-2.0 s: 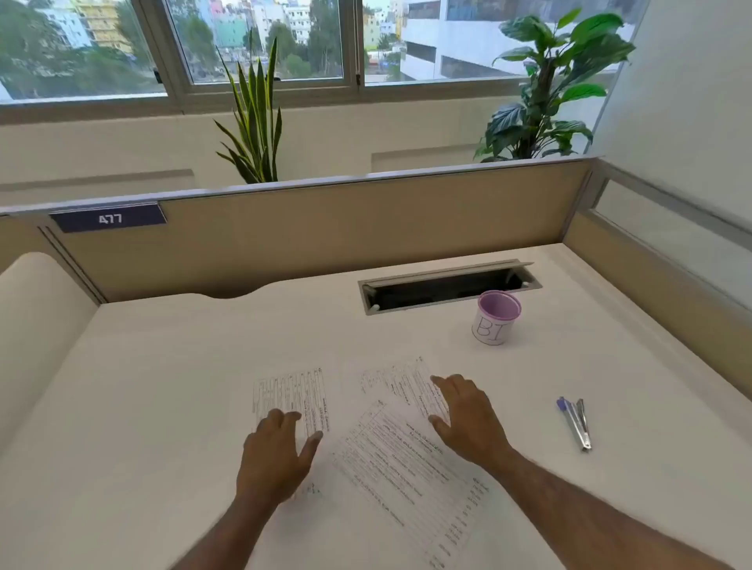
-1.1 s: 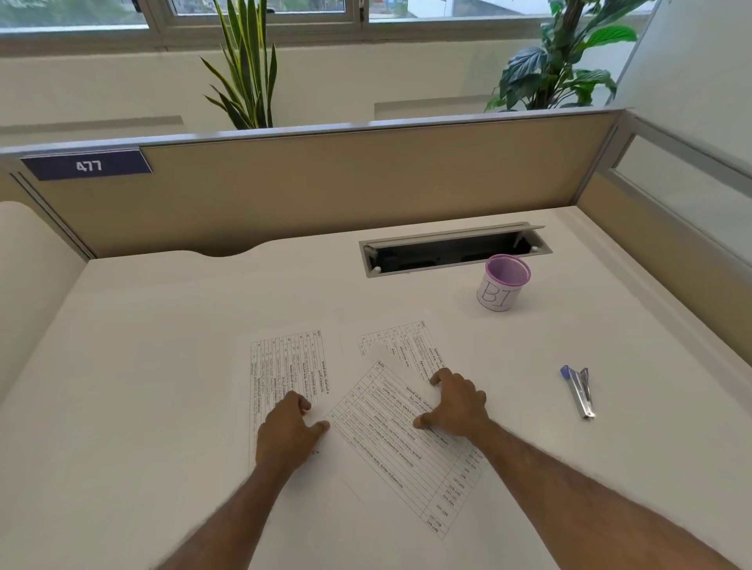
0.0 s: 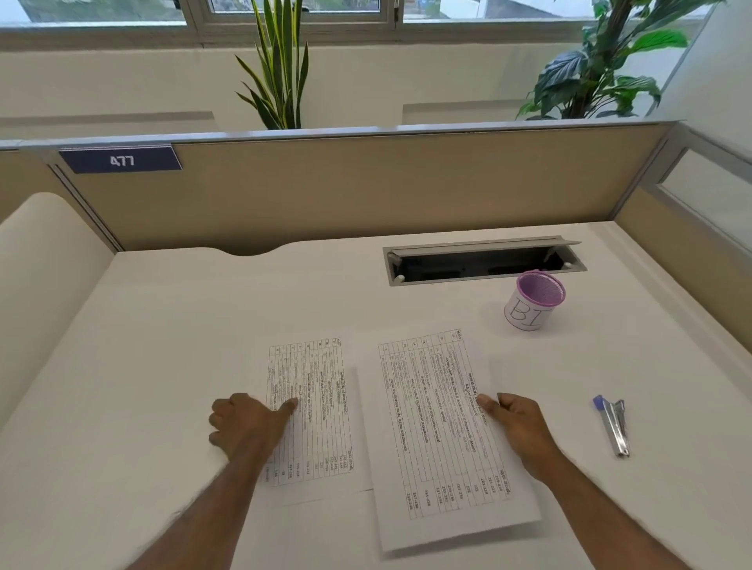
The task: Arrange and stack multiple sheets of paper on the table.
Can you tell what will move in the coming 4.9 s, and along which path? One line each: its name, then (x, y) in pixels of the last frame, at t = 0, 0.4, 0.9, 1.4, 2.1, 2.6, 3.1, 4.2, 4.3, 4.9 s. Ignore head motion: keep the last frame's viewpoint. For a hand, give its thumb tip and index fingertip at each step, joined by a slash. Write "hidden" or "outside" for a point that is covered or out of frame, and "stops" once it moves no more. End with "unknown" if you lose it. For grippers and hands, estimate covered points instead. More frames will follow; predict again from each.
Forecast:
printed paper sheet: (444, 429) (439, 420) (427, 420) (357, 434) (354, 437) (338, 447) (341, 450) hidden hidden hidden
printed paper sheet: (309, 411) (308, 412) (308, 422) (261, 459) hidden hidden hidden hidden hidden hidden
printed paper sheet: (441, 381) (441, 381) (441, 381) (441, 381) (441, 381) (439, 405) (441, 408) (374, 432) (365, 442) (395, 380)
left hand: (297, 399)/(241, 411) (299, 404)/(251, 395) (272, 400)/(265, 399) (269, 418)/(274, 406) (291, 419)/(299, 408) (280, 427)/(286, 418) (281, 432)/(290, 422) (306, 411)/(303, 405) (311, 420)/(309, 406) (340, 370)/(348, 361)
right hand: (479, 399)/(471, 405) (476, 395)/(467, 400) (450, 383)/(441, 389) (391, 390)/(394, 404) (381, 396)/(389, 403) (444, 400)/(501, 396) (446, 404)/(487, 393) (410, 406)/(411, 401) (402, 413)/(402, 409) (436, 339)/(430, 329)

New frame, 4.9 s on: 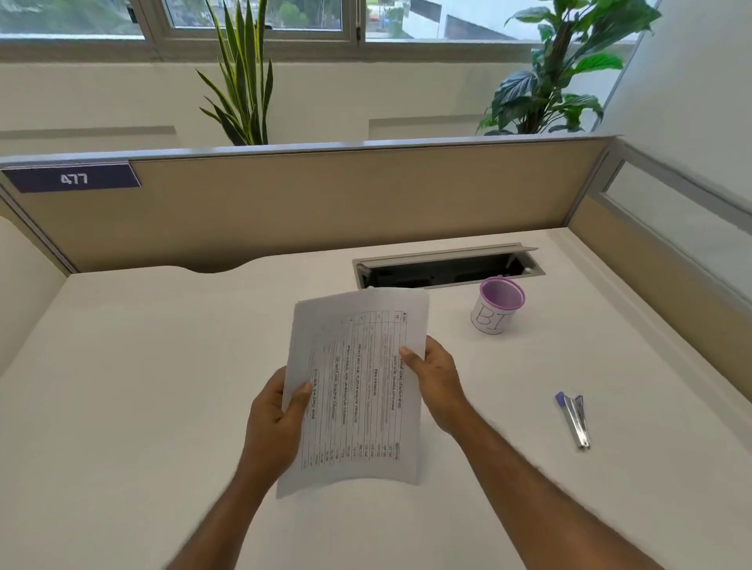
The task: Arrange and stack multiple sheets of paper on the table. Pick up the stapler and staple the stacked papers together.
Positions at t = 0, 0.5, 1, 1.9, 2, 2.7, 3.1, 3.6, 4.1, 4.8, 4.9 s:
printed paper sheet: (355, 390) (360, 368) (371, 398) (416, 471) (415, 472) (394, 485) (382, 492) (366, 519) (360, 526) (354, 532) (355, 532)
blue and silver stapler: (573, 420) (573, 420) (573, 420) (573, 420) (573, 420) (534, 381) (462, 373) (439, 382) (430, 387) stops
left hand: (309, 385)/(317, 374) (308, 385)/(305, 366) (310, 392)/(320, 385) (386, 357)/(378, 370) (384, 358)/(377, 372) (375, 369)/(373, 381) (371, 365)/(371, 381) (370, 372)/(369, 386) (369, 374)/(367, 384) (375, 378)/(372, 383) (375, 378)/(373, 382)
right hand: (404, 347)/(397, 338) (410, 353)/(404, 339) (416, 371)/(411, 363) (461, 416)/(461, 418) (505, 413)/(514, 409) (527, 383)/(528, 385) (452, 390)/(448, 374) (417, 397)/(417, 380) (404, 403)/(413, 386) stops

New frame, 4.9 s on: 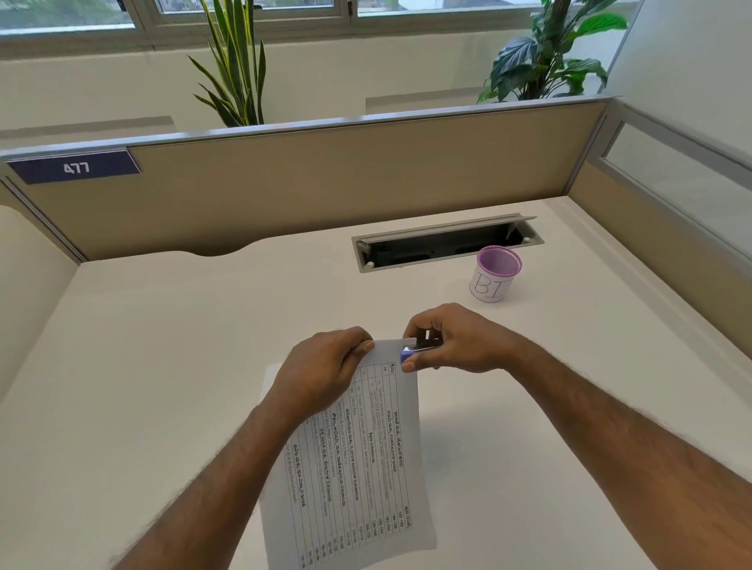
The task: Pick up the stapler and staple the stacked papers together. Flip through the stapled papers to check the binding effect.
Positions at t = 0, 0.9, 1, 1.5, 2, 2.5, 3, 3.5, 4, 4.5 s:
printed paper sheet: (347, 458) (345, 445) (344, 444) (341, 440) (346, 435) (358, 297) (376, 357) (376, 363) (344, 284) (336, 294)
blue and silver stapler: (423, 344) (465, 349) (468, 366) (467, 385) stops
left hand: (371, 338)/(370, 344) (355, 332)/(356, 343) (353, 331)/(355, 343) (349, 326)/(351, 339) (352, 322)/(354, 332) (368, 310)/(370, 289) (317, 283)/(348, 292) (311, 269)/(340, 282) (300, 253)/(336, 256) (298, 276)/(274, 267)
right hand: (399, 362)/(406, 350) (446, 366)/(457, 353) (449, 382)/(462, 368) (455, 399)/(461, 370) (391, 324)/(390, 334) (377, 301)/(369, 296) (421, 296)/(447, 276) (418, 315)/(417, 319) (301, 378)/(364, 300) (374, 283)/(370, 265)

